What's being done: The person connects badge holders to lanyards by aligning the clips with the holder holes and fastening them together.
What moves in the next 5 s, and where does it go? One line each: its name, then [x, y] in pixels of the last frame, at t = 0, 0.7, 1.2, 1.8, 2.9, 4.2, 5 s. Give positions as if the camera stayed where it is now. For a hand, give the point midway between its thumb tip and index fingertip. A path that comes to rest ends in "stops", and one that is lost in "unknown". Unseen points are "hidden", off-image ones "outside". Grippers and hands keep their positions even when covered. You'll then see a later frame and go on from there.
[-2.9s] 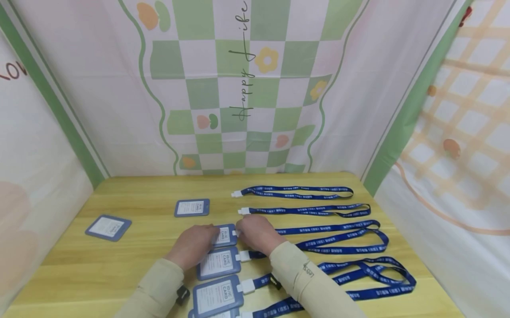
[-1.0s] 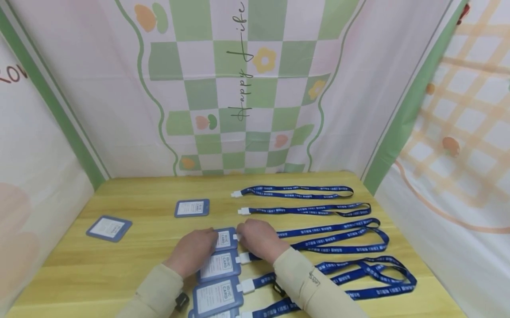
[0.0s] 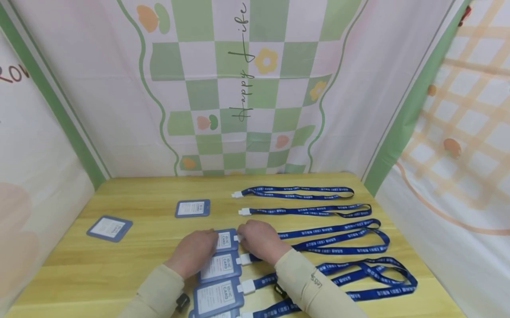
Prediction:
right hand: [250, 239] [250, 232] [253, 222] [252, 217] [251, 213] [254, 219] [254, 222]

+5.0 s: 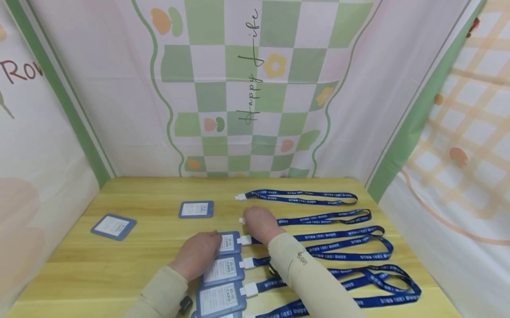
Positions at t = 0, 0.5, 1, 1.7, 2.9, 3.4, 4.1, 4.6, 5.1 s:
left hand: [231, 248] [231, 246] [231, 244] [230, 243] [213, 217] [211, 213] [212, 216] stops

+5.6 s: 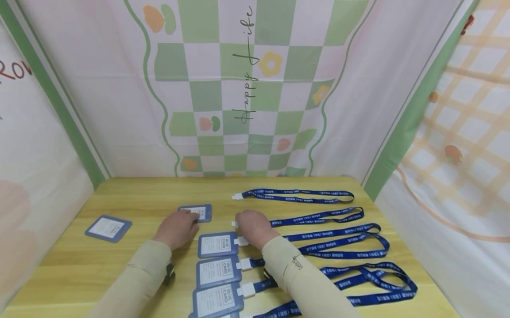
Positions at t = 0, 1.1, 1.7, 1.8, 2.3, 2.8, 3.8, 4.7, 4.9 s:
blue badge holder: [194, 214] [196, 216] [197, 218] [197, 218] [198, 220] [200, 221] [203, 225] [211, 223] [213, 223]
left hand: [209, 222] [209, 224] [210, 226] [210, 227] [211, 228] [210, 227] [212, 227] [220, 229] [221, 229]

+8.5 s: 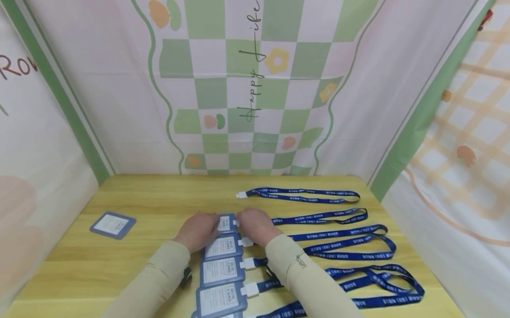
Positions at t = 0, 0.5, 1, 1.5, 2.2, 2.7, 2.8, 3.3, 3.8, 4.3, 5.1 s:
right hand: [251, 227] [251, 227] [251, 227] [250, 225] [251, 221] [250, 212] [251, 212] [251, 201] stops

